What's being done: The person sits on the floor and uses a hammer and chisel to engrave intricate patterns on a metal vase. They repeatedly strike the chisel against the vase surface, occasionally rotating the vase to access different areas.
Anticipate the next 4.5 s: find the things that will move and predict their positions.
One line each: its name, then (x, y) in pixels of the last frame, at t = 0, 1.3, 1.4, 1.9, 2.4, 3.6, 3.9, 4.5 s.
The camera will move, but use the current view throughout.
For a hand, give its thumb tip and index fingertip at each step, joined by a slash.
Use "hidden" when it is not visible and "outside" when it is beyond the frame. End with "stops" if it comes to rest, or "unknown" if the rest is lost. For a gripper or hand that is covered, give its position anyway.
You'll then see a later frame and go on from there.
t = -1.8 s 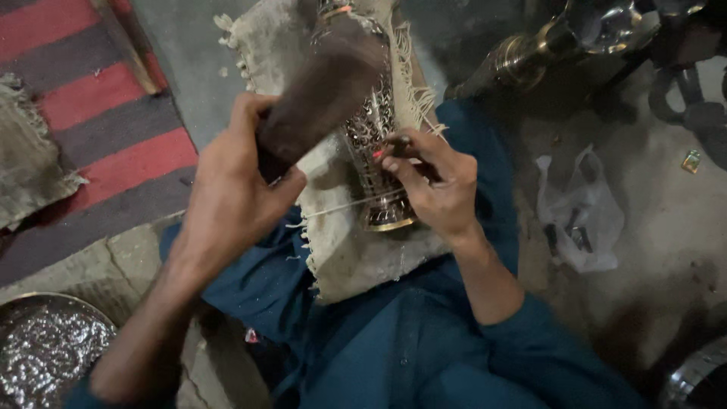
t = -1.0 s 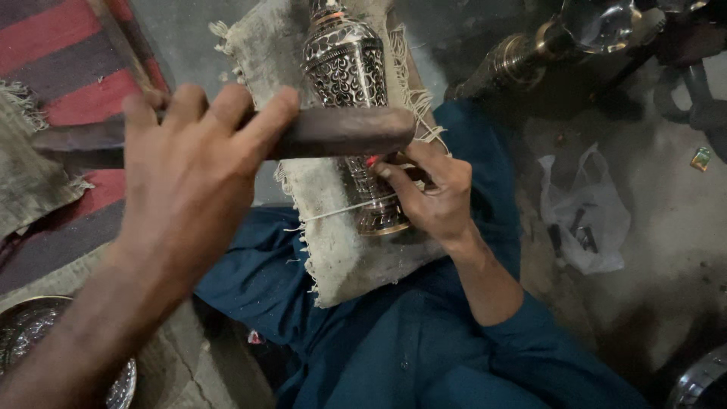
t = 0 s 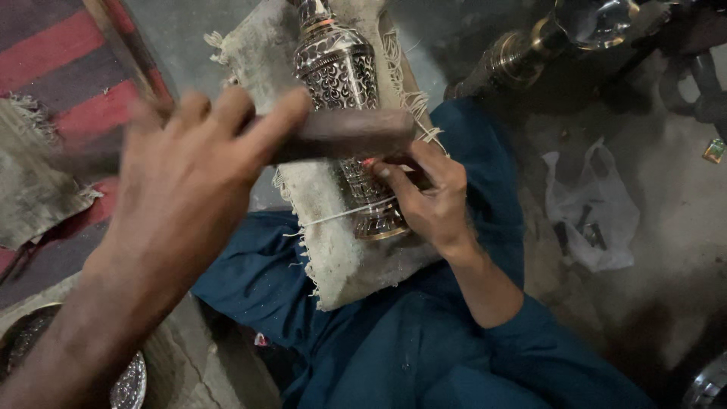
dark wooden mallet stick: (233, 142) (232, 118) (290, 114) (236, 105) (299, 87) (268, 235) (268, 235) (257, 236)
small metal chisel: (386, 160) (394, 152) (396, 149) (395, 150) (409, 138) (433, 129) (446, 135) (352, 178)
engraved metal vase: (348, 105) (348, 105) (348, 105) (348, 105) (348, 105) (348, 105) (346, 112) (337, 123)
left hand: (254, 150)/(288, 79) (267, 125)/(315, 82) (269, 130)/(314, 72) (264, 122)/(313, 68) (288, 106)/(333, 33) (372, 241)/(375, 215) (436, 233)/(435, 222) (268, 249)/(250, 206)
right hand: (380, 165)/(379, 148) (392, 159)/(393, 138) (393, 159)/(392, 138) (396, 157)/(394, 136) (401, 148)/(400, 127) (428, 134)/(433, 110) (444, 132)/(446, 119) (350, 187)/(346, 164)

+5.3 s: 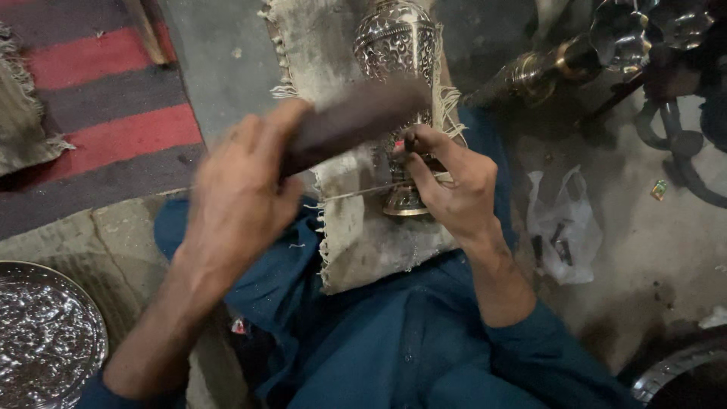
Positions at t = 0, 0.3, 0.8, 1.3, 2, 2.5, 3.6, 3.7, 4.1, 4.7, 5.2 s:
dark wooden mallet stick: (298, 148) (301, 152) (276, 150) (282, 136) (308, 135) (302, 119) (340, 96) (319, 102) (374, 79) (346, 99) (451, 38)
small metal chisel: (409, 144) (410, 144) (411, 143) (412, 143) (440, 128) hidden (433, 133) (433, 134) (441, 128) (467, 120) (470, 120)
left hand: (299, 165)/(299, 101) (278, 157)/(307, 112) (276, 151)/(303, 104) (283, 143)/(303, 84) (305, 147)/(301, 89) (304, 137)/(343, 82) (302, 107)/(358, 61) (302, 113)/(357, 63) (331, 101)/(380, 45) (365, 136)/(329, 83) (388, 99)/(435, 7)
right hand: (408, 153)/(410, 131) (408, 152)/(412, 128) (410, 151)/(415, 125) (410, 149)/(410, 129) (425, 138)/(428, 115) (425, 145)/(425, 120) (430, 140)/(431, 122) (430, 139)/(434, 120) (437, 141)/(437, 126) (460, 128)/(466, 105) (463, 130)/(467, 110)

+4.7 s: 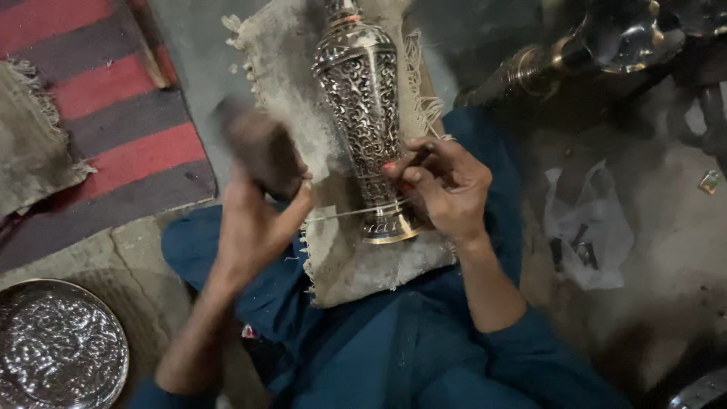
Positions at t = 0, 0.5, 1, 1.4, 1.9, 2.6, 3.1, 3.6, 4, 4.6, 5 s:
dark wooden mallet stick: (267, 159) (326, 119) (235, 109) (273, 208) (267, 240) (263, 231) (239, 205) (200, 205) (202, 200) (214, 177) (214, 165)
small metal chisel: (415, 159) (418, 159) (437, 146) (461, 137) (448, 146) (382, 171) (356, 177) (359, 184) (359, 182) (355, 177) (366, 169)
left hand: (306, 184)/(262, 135) (297, 164)/(326, 73) (282, 108)/(334, 60) (277, 238)/(270, 189) (445, 245)/(440, 235) (279, 232)/(260, 190) (248, 237)/(229, 179) (213, 195)/(232, 153) (216, 214)/(227, 149) (218, 194)/(217, 121) (216, 179)/(233, 114)
right hand: (409, 168)/(412, 143) (412, 168)/(413, 149) (435, 153)/(433, 137) (462, 139)/(461, 125) (443, 143)/(450, 124) (375, 180)/(375, 151) (356, 186)/(354, 162) (356, 188)/(352, 166) (353, 189)/(346, 161) (356, 186)/(354, 164) (360, 179)/(360, 154)

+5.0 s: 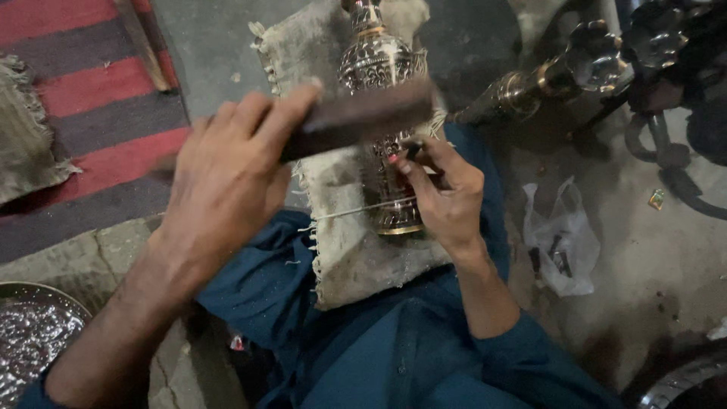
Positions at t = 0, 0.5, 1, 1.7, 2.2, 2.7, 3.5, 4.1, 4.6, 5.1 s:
dark wooden mallet stick: (295, 131) (297, 142) (346, 104) (321, 117) (348, 101) (319, 93) (359, 95) (390, 93) (349, 85) (369, 88)
small metal chisel: (409, 152) (425, 148) (421, 150) (424, 150) (423, 149) (432, 148) (445, 145) (439, 148) stops
left hand: (279, 152)/(313, 88) (281, 167)/(304, 108) (322, 151)/(327, 79) (311, 114)/(356, 79) (323, 129)/(358, 70) (312, 86)/(371, 54) (369, 153)/(356, 103) (350, 117)/(387, 65) (350, 85)/(386, 70) (357, 84)/(400, 63)
right hand: (403, 161)/(405, 139) (414, 154)/(413, 136) (415, 158)/(421, 140) (416, 160)/(421, 138) (418, 161)/(421, 138) (423, 156)/(427, 136) (438, 150)/(438, 132) stops

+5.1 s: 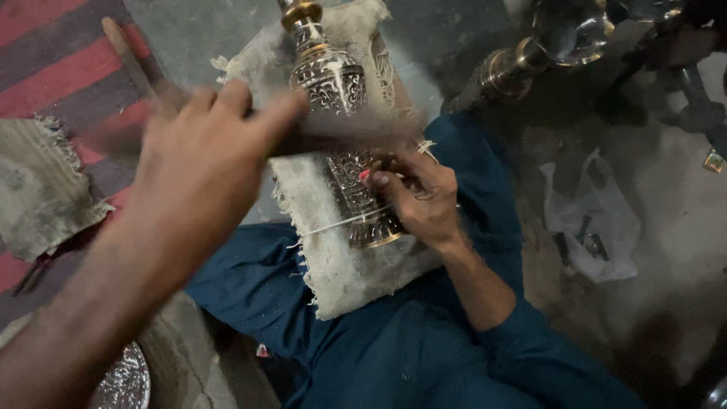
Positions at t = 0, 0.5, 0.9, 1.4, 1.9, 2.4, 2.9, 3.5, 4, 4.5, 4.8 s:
dark wooden mallet stick: (250, 136) (254, 135) (226, 150) (285, 228) (275, 243) (270, 237) (249, 188) (248, 188) (228, 195) (206, 201) (219, 196)
small metal chisel: (381, 166) (387, 160) (410, 144) (423, 141) (429, 153) (388, 177) (376, 180) (372, 182) hidden hidden hidden
left hand: (256, 127)/(300, 96) (260, 127)/(302, 95) (235, 148)/(264, 104) (292, 245)/(281, 203) (416, 253)/(418, 243) (289, 241)/(266, 200) (249, 230)/(235, 187) (239, 213)/(247, 147) (216, 192)/(252, 144) (212, 194)/(253, 147) (222, 200)/(247, 144)
right hand: (381, 172)/(376, 152) (380, 170)/(377, 153) (409, 145)/(404, 131) (420, 143)/(420, 126) (426, 154)/(430, 137) (378, 185)/(380, 166) (365, 190)/(371, 172) (364, 188)/(363, 171) (359, 193)/(365, 168) (360, 195)/(361, 180) (362, 194)/(362, 179)

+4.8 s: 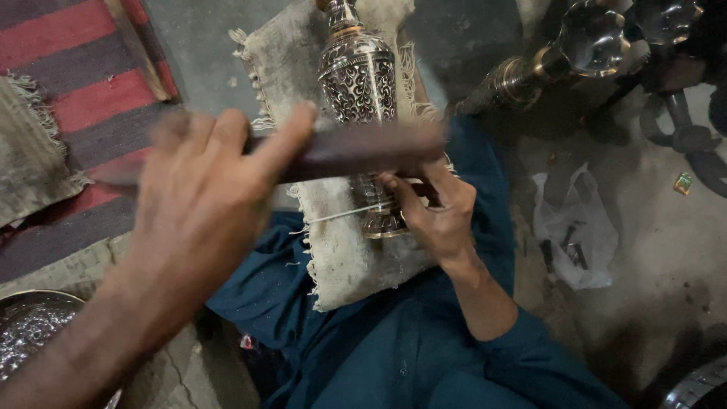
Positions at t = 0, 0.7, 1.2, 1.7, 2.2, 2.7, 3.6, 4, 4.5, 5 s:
dark wooden mallet stick: (270, 159) (242, 143) (250, 156) (263, 204) (268, 212) (248, 189) (255, 177) (261, 169) (261, 166) (233, 157)
small metal chisel: hidden (406, 164) (411, 164) (400, 144) (351, 155) (343, 158) (351, 155) (350, 151) (356, 153) (370, 147)
left hand: (263, 167)/(301, 109) (258, 138)/(305, 93) (264, 147)/(321, 100) (287, 235)/(265, 207) (284, 246)/(256, 208) (264, 218)/(224, 162) (258, 204)/(245, 146) (269, 196)/(247, 135) (259, 190)/(259, 126) (283, 183)/(218, 130)
right hand: (393, 177)/(397, 162) (398, 174)/(399, 157) (406, 170)/(408, 155) (399, 154)/(392, 135) (359, 170)/(345, 143) (353, 173)/(337, 147) (358, 166)/(343, 142) (358, 166)/(346, 141) (359, 164)/(346, 143) (377, 160)/(358, 138)

